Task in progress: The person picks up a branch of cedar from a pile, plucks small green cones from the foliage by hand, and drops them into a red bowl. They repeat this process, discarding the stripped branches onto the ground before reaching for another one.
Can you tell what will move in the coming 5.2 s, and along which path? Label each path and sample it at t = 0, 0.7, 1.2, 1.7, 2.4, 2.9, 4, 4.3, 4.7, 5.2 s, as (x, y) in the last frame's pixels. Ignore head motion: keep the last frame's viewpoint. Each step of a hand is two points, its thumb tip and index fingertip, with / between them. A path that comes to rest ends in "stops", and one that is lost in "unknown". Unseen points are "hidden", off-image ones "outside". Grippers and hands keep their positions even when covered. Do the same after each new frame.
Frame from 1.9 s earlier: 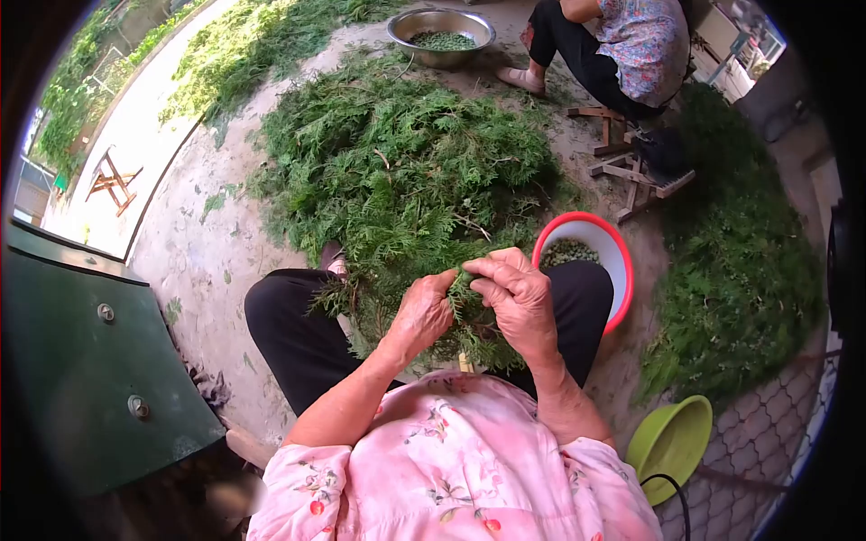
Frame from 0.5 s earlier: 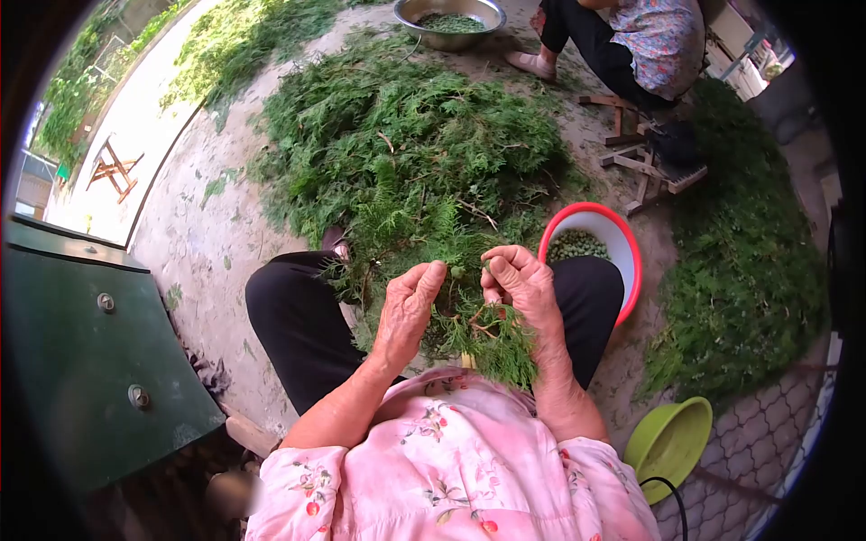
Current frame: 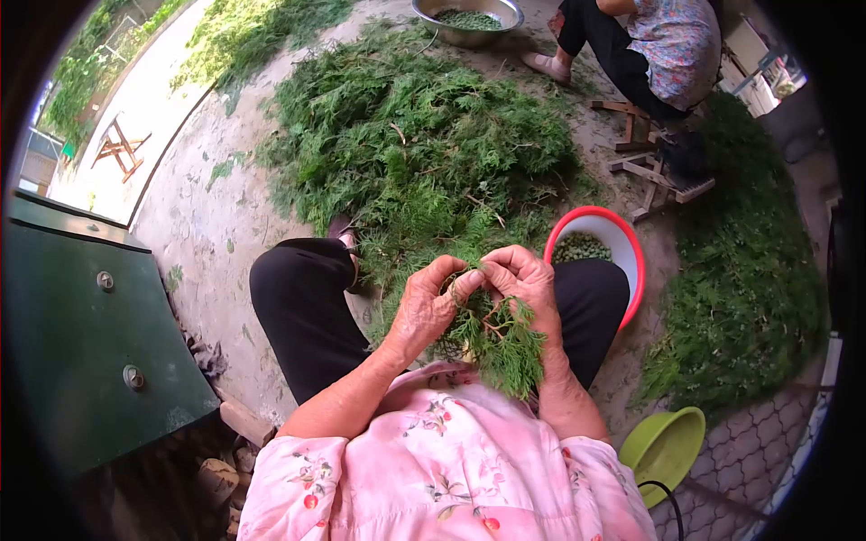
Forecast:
leafy cedar branch: (476, 308) (475, 302) (471, 288) (377, 260) (383, 270) (389, 277) (373, 284) (381, 285) (362, 279) (370, 282)
small green cedar cone: hidden (474, 264) (540, 242) hidden hidden hidden hidden hidden hidden hidden
small green cedar cone: hidden hidden hidden (387, 279) (390, 320) (374, 332) (389, 325) (383, 328) (377, 310) (393, 284)
left hand: (477, 277)/(470, 276) (466, 270)/(464, 271) (456, 269)/(456, 263) (337, 230)/(364, 216) (374, 249)/(405, 239) (371, 260)/(385, 243) (378, 271)/(399, 265) (371, 270)/(391, 261) (357, 267)/(381, 254) (362, 279)/(375, 266)
right hand: (485, 264)/(485, 265) (480, 273)/(482, 256) (556, 231)/(539, 235) (649, 268)/(650, 255) (432, 241)/(430, 219) (467, 219)/(472, 208) (404, 287)/(395, 270) (423, 243)/(427, 235) (390, 308)/(381, 286) (399, 280)/(387, 286)

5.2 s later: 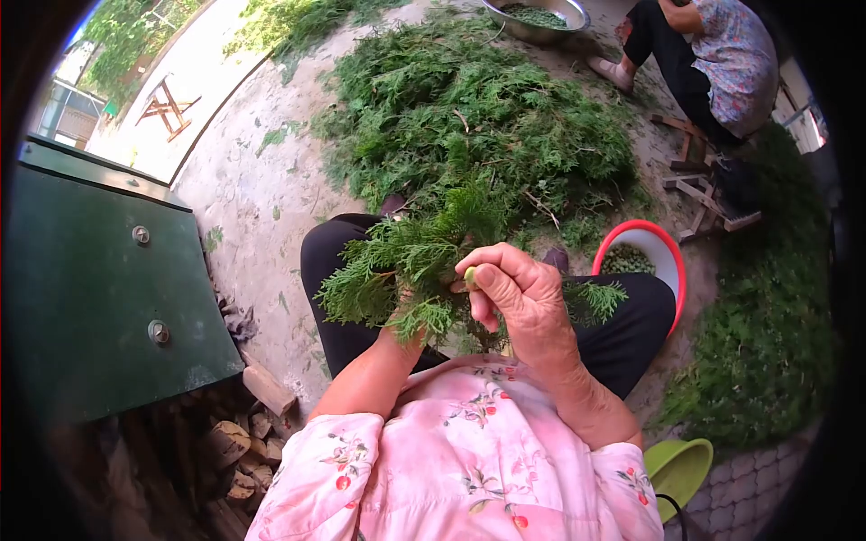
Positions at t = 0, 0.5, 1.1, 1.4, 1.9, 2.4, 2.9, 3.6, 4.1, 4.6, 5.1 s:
leafy cedar branch: (426, 266) (433, 246) (448, 251) (446, 245) (488, 199) (505, 194) (488, 193) (495, 299) hidden hidden hidden
left hand: (420, 262)/(433, 251) (376, 208)/(394, 210) (375, 224)/(383, 242) (369, 219)/(396, 218) (426, 190)/(435, 181) (418, 220)/(400, 215) (431, 202)/(431, 191) (349, 125)/(349, 121) (293, 134)/(289, 137) (327, 104)/(325, 106) (349, 101)/(350, 100)
right hand: (478, 271)/(463, 275) (706, 285)/(708, 272) (527, 321)/(536, 260) (486, 311)/(524, 254) (514, 286)/(518, 264) (547, 269)/(532, 259) (531, 274)/(519, 271) (537, 285)/(545, 273) (305, 55)/(315, 39) (514, 192)/(515, 192) (506, 256)/(503, 255)

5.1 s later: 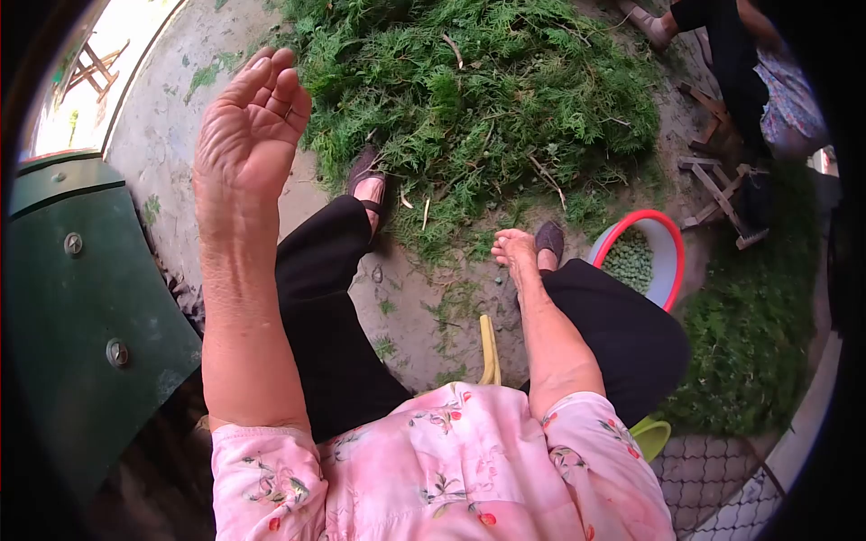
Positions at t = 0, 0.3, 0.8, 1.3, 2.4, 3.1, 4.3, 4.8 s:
small green cedar cone: hidden hidden hidden hidden hidden (451, 214) (449, 200) (438, 146)
left hand: (258, 62)/(266, 53) (259, 75)/(272, 62) (272, 84)/(287, 62) (284, 84)/(294, 67) (301, 80)/(307, 71) (322, 76)/(324, 65) (413, 108)/(416, 89) (411, 148)/(409, 146)
right hand: (498, 236)/(494, 233) (476, 234)/(473, 226) (469, 230)/(475, 225) (484, 203)/(480, 197) (434, 186)/(435, 180) (450, 213)/(455, 208) (457, 197)/(447, 193) (457, 145)/(437, 133)

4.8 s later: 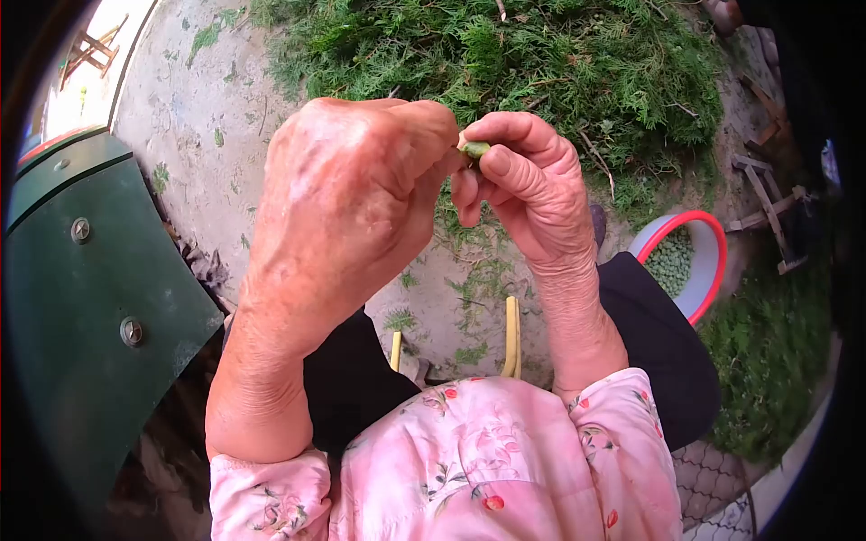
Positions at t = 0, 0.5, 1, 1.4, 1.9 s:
left hand: (432, 154)/(428, 151) (433, 183)/(445, 149) (451, 200)/(473, 153) (444, 208)/(470, 155) (448, 207)/(473, 150)
right hand: (503, 147)/(473, 125) (537, 242)/(540, 246) (520, 257)/(523, 255) (536, 192)/(539, 192) (545, 192)/(545, 190)

